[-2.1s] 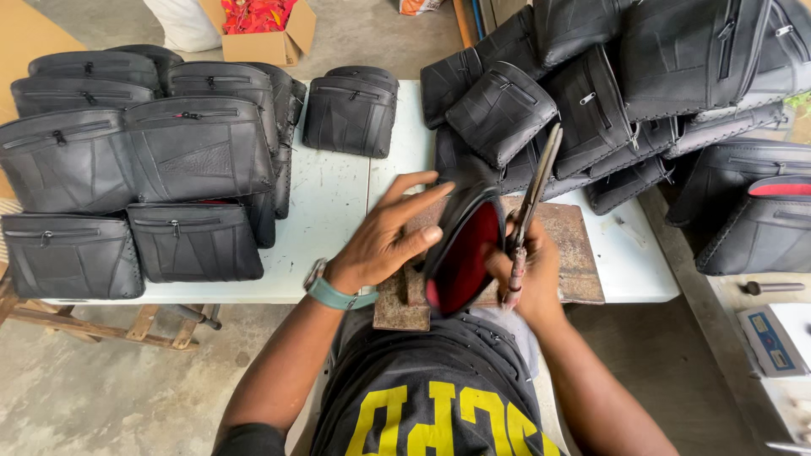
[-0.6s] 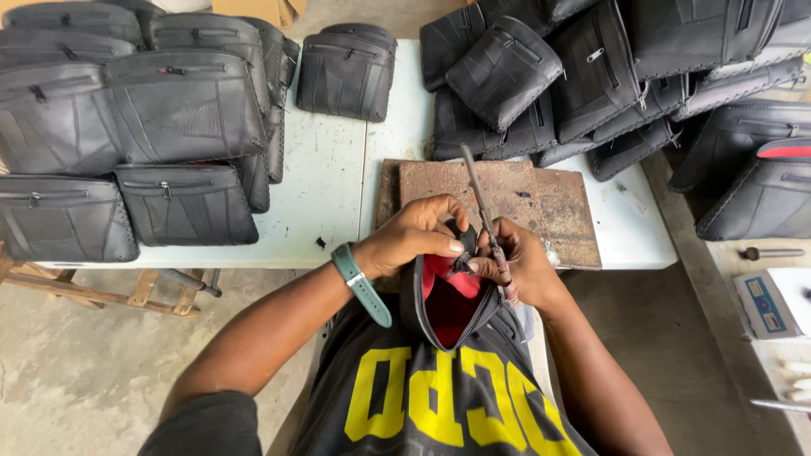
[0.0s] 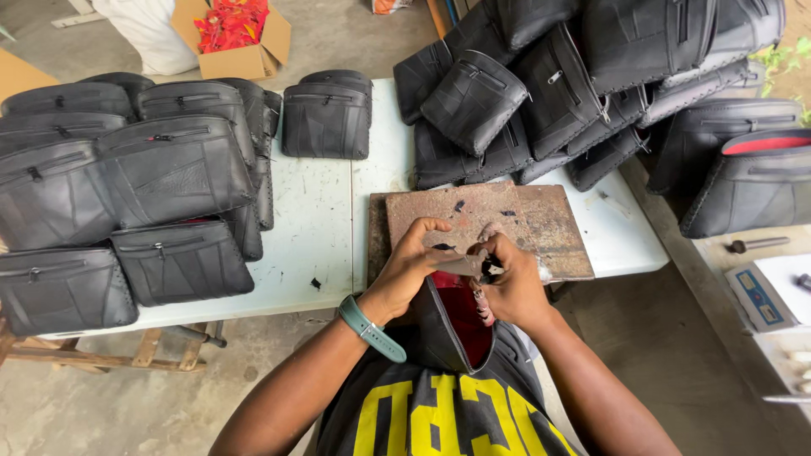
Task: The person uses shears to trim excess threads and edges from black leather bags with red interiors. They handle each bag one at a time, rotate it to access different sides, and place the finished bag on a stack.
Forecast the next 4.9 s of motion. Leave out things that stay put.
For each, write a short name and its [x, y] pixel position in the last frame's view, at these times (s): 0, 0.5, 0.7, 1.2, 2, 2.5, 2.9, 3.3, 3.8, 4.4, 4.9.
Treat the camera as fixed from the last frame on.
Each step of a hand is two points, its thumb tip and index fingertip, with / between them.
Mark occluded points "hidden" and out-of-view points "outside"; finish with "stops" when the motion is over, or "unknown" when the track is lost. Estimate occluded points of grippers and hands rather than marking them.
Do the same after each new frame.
metal shears with wrapped handles: [474, 269] [553, 355] [546, 360] [528, 345] [583, 348] [549, 252] [578, 246] stops
black leather bag with red lining: [456, 317] [447, 316] [448, 320] [454, 314] [457, 307] [423, 284] [448, 253] [395, 241] [363, 155] [327, 164] [308, 156]
black leather bag with red lining: [473, 101] [473, 101] [473, 101] [473, 101] [473, 101] [473, 101] [473, 101] [473, 101] [473, 101] [457, 114] [407, 156]
left hand: [449, 252]/[449, 227] [444, 264]/[446, 237] [454, 273]/[462, 253] [467, 269]/[483, 247] [461, 257]/[477, 238] [402, 281]/[415, 256] [381, 267]/[369, 254] [345, 201]/[323, 180] [343, 191]/[328, 183] [307, 170]/[282, 145] [381, 156]/[357, 105]
right hand: [467, 275]/[479, 258] [585, 365]/[566, 398] [577, 368]/[573, 405] [550, 354]/[555, 380] [555, 387]/[579, 379] [565, 277]/[570, 255] [535, 241]/[505, 187] [432, 260]/[426, 233] [419, 215]/[430, 186] [485, 134]/[517, 90] [434, 230]/[457, 217]

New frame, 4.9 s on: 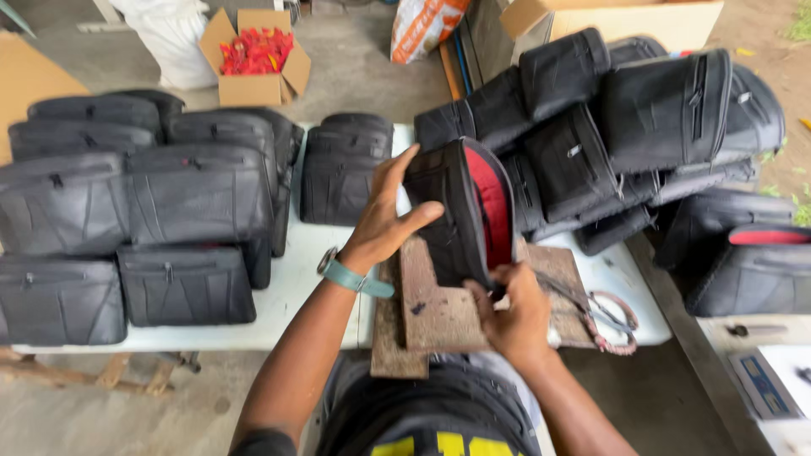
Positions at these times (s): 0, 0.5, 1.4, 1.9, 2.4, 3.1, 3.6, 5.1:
metal shears with wrapped handles: [583, 304] [583, 304] [588, 310] [595, 337] [532, 362] [524, 380] [497, 385] [518, 365]
black leather bag with red lining: [461, 215] [447, 359] [424, 347] [425, 366] [467, 390] [417, 363] [417, 359] [429, 359]
left hand: [428, 208]/[407, 154] [460, 336]/[465, 279] [398, 339]/[435, 270] [416, 331]/[444, 294] [477, 328]/[477, 312] [423, 349]/[458, 306] [431, 344]/[452, 296] [451, 354]/[472, 304]
right hand: [469, 286]/[496, 277] [461, 372]/[462, 359] [610, 338]/[608, 312] [592, 361]/[616, 348] [514, 381]/[519, 357] [539, 399]/[507, 404] [523, 393]/[508, 428] [542, 366]/[546, 406]

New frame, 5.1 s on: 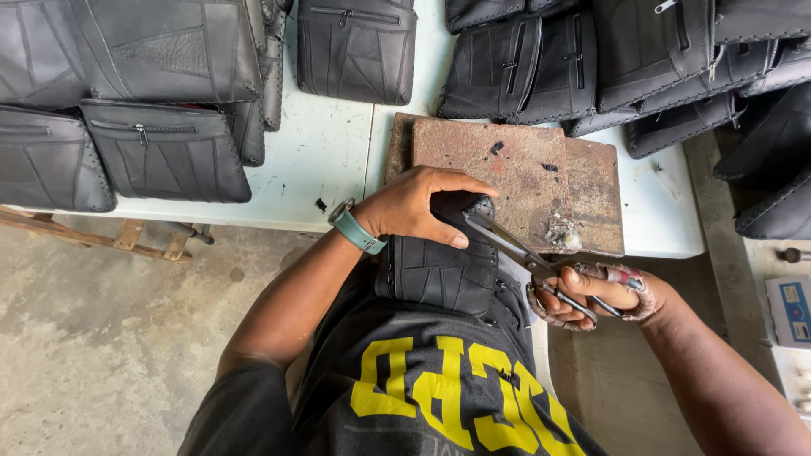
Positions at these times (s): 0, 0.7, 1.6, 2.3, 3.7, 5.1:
metal shears with wrapped handles: [541, 267] [551, 256] [502, 280] [508, 253] [595, 236] [551, 208]
black leather bag with red lining: [438, 256] [441, 256] [434, 242] [432, 246] [460, 195] [462, 264]
left hand: [465, 251]/[495, 196] [465, 243]/[498, 197] [427, 210]/[452, 162] [446, 215]/[461, 170] [398, 171]/[388, 141] [482, 198]/[475, 190]
right hand: [571, 270]/[567, 311] [571, 268]/[588, 291] [538, 283]/[513, 320] [537, 257]/[526, 294] [544, 273]/[543, 255] [514, 237]/[524, 220]

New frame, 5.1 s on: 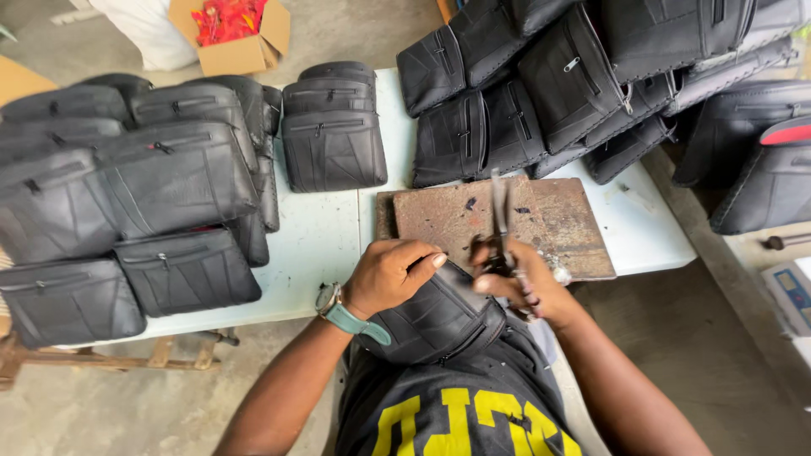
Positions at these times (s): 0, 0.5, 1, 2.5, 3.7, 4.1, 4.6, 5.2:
metal shears with wrapped handles: [503, 253] [524, 342] [508, 345] [519, 338] [551, 312] [512, 331] [512, 277] [532, 296]
black leather bag with red lining: [437, 314] [433, 314] [428, 319] [435, 325] [441, 350] [468, 388] [409, 286] [418, 310]
left hand: [441, 256]/[436, 251] [440, 305]/[460, 270] [447, 307]/[460, 269] [444, 330]/[456, 273] [446, 347]/[455, 302] [408, 365]/[444, 321] [417, 252]/[424, 198] [414, 263]/[417, 245]
right hand: [478, 284]/[485, 268] [552, 358]/[547, 388] [525, 356]/[528, 387] [563, 341]/[549, 375] [574, 361]/[539, 339] [500, 377]/[497, 344] [460, 304]/[483, 294] [479, 323]/[511, 310]

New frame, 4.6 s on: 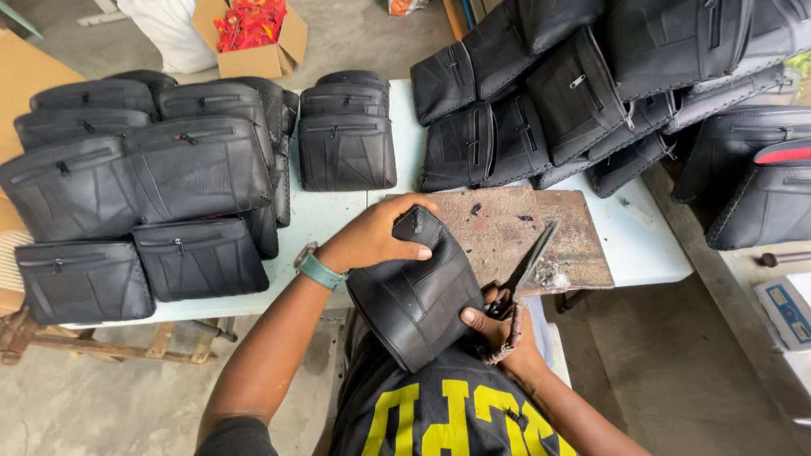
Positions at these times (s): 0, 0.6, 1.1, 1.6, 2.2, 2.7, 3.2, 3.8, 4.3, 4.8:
metal shears with wrapped handles: [512, 286] [531, 307] [516, 316] [543, 366] [526, 357] [528, 341] [529, 343] [534, 339] [558, 352] [552, 334]
black leather bag with red lining: [416, 289] [422, 313] [415, 302] [437, 313] [447, 319] stops
left hand: [425, 255]/[434, 207] [422, 265]/[426, 249] [420, 244]/[424, 234] [443, 284]/[461, 247] [459, 311]/[485, 260] [463, 306]/[484, 265] [469, 301]/[488, 260] [472, 301]/[490, 261] [469, 297]/[486, 261] [470, 312]/[488, 265]
right hand: [462, 310]/[484, 302] [480, 331]/[510, 320] [471, 328]/[501, 319] [576, 380]/[535, 404] [561, 367]/[537, 405] [560, 349]/[557, 388] [554, 354]/[555, 385] [554, 353]/[561, 382] [563, 379]/[576, 387] [592, 337]/[579, 378]

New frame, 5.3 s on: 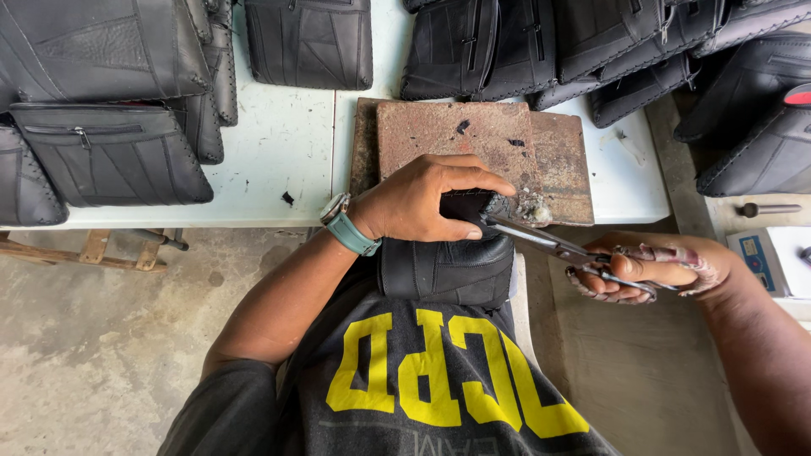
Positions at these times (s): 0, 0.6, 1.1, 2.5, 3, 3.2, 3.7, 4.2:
metal shears with wrapped handles: [570, 253] [575, 240] [592, 282] [513, 205] [533, 187] [530, 188] [503, 194] [495, 214]
black leather bag with red lining: [446, 253] [446, 254] [446, 247] [443, 245] [437, 210] [434, 209] [429, 217] [420, 221]
left hand: [476, 238]/[511, 192] [475, 239]/[513, 193] [475, 227]/[511, 175] [418, 155]/[434, 155] [337, 196]/[373, 142] [344, 167]/[371, 134] [433, 180]/[433, 132] [435, 187]/[417, 138]
right hand: [623, 258]/[607, 293] [613, 260]/[624, 274] [615, 325]/[616, 315] [475, 244]/[491, 209] [481, 228]/[488, 189] [475, 229]/[486, 194] [459, 225]/[479, 199] [452, 234]/[487, 212]

